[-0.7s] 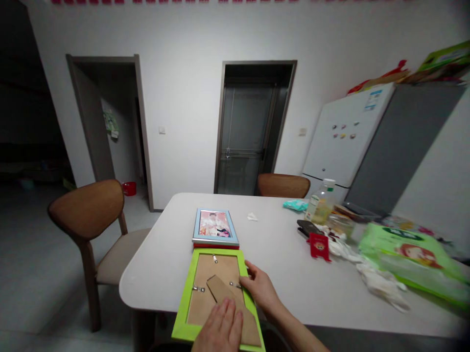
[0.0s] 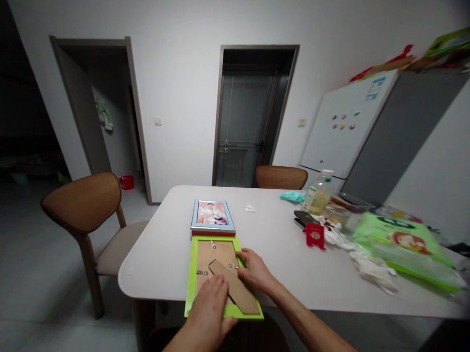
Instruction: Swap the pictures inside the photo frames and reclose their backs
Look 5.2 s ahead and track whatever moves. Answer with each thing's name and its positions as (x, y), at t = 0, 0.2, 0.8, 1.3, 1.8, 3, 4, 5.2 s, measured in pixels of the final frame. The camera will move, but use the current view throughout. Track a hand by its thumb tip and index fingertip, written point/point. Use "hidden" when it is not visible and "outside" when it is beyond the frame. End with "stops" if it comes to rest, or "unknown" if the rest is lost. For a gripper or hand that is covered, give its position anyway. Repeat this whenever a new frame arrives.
green photo frame: (220, 276) (221, 276) (219, 276) (218, 275) (218, 276) (219, 275) (225, 275) (230, 277)
brown backing board with stand: (219, 274) (220, 274) (218, 273) (218, 273) (218, 273) (218, 272) (165, 271) (153, 273)
photo of girl in yellow dress with cream paper back: hidden hidden hidden hidden hidden hidden (225, 273) (196, 272)
left hand: (229, 314)/(226, 281) (206, 289)/(197, 263) (197, 282)/(197, 261) (197, 282)/(197, 260) (197, 282)/(196, 260) (201, 279)/(195, 259) (152, 266)/(148, 257) (168, 285)/(166, 266)
right hand: (240, 267)/(234, 254) (240, 264)/(233, 256) (216, 246)/(214, 249) (212, 246)/(209, 246) (200, 266)/(201, 267) (222, 275)/(217, 267) (245, 265)/(243, 246) (248, 260)/(248, 250)

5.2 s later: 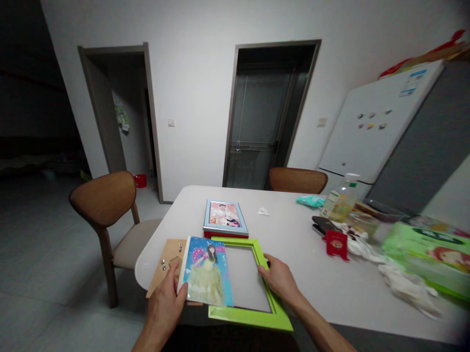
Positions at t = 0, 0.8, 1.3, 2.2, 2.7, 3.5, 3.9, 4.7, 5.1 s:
brown backing board with stand: (170, 267) (170, 267) (170, 267) (170, 267) (170, 267) (179, 269) (178, 267) (238, 275) (239, 276)
photo of girl in yellow dress with cream paper back: (208, 272) (210, 273) (207, 258) (250, 275) (243, 272) (237, 274) (242, 276) hidden hidden
left hand: (182, 282)/(180, 263) (207, 306)/(210, 279) (202, 292)/(218, 268) (224, 289)/(219, 265) (233, 325)/(232, 289) (169, 305)/(174, 275) (161, 293)/(166, 274) (230, 309)/(229, 288) (234, 329)/(231, 296)

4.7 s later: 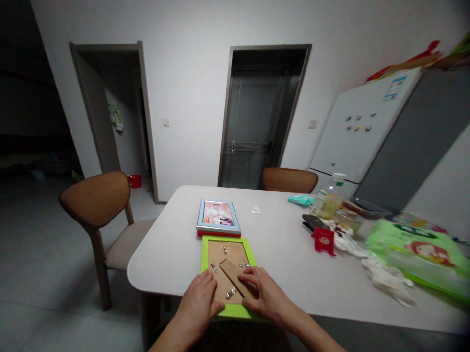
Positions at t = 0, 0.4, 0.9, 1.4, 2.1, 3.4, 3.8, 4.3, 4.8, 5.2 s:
green photo frame: (228, 275) (229, 275) (229, 275) (230, 274) (229, 275) (227, 274) (232, 277) (258, 251) (286, 251) (283, 254)
brown backing board with stand: (228, 272) (229, 273) (229, 272) (229, 272) (229, 272) (229, 272) (232, 274) (257, 249) hidden hidden
left hand: (221, 305)/(221, 286) (225, 325)/(223, 293) (225, 322)/(222, 295) (224, 321)/(221, 295) (223, 323)/(221, 291) (221, 323)/(219, 283) (239, 338)/(237, 300) (262, 285)/(261, 275) (269, 270)/(263, 250) (271, 279)/(268, 266)
right hand: (247, 301)/(238, 278) (247, 275)/(242, 267) (249, 266)/(245, 272) (235, 307)/(227, 305) (216, 271)/(215, 276) (224, 242)/(225, 242) (238, 239)/(238, 244) (261, 266)/(250, 267) (304, 251)/(301, 242) (301, 249)/(298, 244)

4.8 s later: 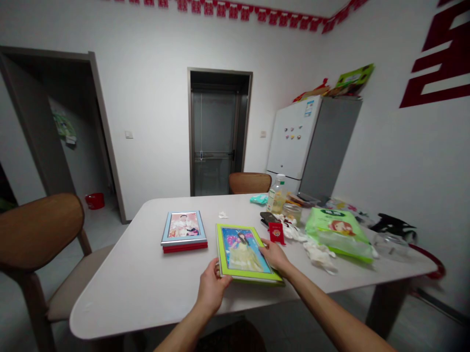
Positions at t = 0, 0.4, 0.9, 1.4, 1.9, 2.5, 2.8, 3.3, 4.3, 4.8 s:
light blue photo frame: (184, 227) (184, 227) (184, 227) (189, 232) (171, 273) (187, 291) stops
brown backing board with stand: hidden hidden hidden hidden (178, 268) (187, 288) stops
left hand: (229, 275)/(224, 256) (233, 283)/(231, 271) (179, 258)/(176, 241) (183, 258)/(182, 244) (167, 259)/(175, 247) (162, 292)/(160, 270) (160, 295)/(154, 273) (160, 304)/(156, 275) stops
right hand: (260, 248)/(258, 240) (259, 247)/(257, 242) (198, 233)/(205, 232) unknown

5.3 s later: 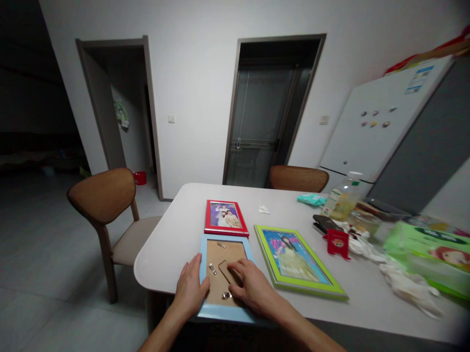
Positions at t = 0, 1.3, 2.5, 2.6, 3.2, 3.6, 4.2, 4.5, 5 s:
brown backing board with stand: (228, 272) (181, 270) (166, 270) stops
pink portrait photo with cream paper back: hidden (235, 273) (191, 260) (193, 262) (196, 270) (194, 267) (230, 264) (238, 272) (235, 273)
left hand: (205, 278)/(201, 256) (169, 262)/(167, 248) (184, 267)/(180, 252) (183, 274)/(170, 256) (188, 295)/(184, 271) (199, 302)/(199, 269) (209, 264)/(206, 252) (218, 297)/(215, 270) (226, 310)/(221, 279)
right hand: (234, 286)/(227, 270) (257, 265)/(256, 245) (255, 265)/(255, 250) (255, 266)/(253, 254) (243, 266)/(240, 253) (213, 260)/(213, 239) (246, 251)/(240, 241) (251, 256)/(242, 247) (246, 256)/(246, 256)

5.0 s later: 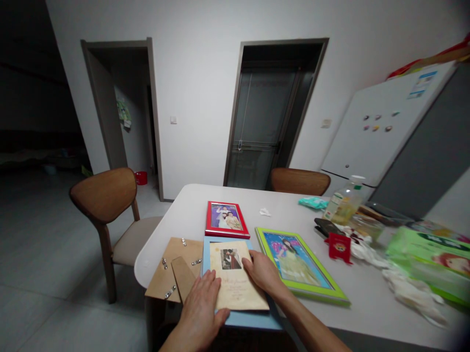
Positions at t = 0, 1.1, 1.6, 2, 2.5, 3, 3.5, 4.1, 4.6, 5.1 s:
light blue photo frame: (236, 280) (236, 280) (236, 280) (236, 280) (232, 280) (233, 279) (234, 278) (232, 278) (228, 278) (228, 275)
brown backing board with stand: (177, 270) (179, 272) (201, 262) (232, 275) stops
left hand: (225, 312)/(222, 281) (161, 300)/(166, 272) (188, 292)/(190, 268) (222, 311)/(224, 287) (228, 333)/(225, 304) (226, 327)/(225, 298) (223, 323)/(223, 293) (223, 324)/(224, 289) (223, 327)/(223, 295) (221, 327)/(220, 287)
right hand: (246, 258)/(246, 257) (194, 286)/(197, 267) (221, 294)/(206, 265) (262, 308)/(242, 284) (252, 288)/(240, 279) (251, 273)/(246, 275) (238, 320)/(225, 306) (222, 276)/(213, 273) (220, 263)/(214, 261) (224, 244)/(225, 246)

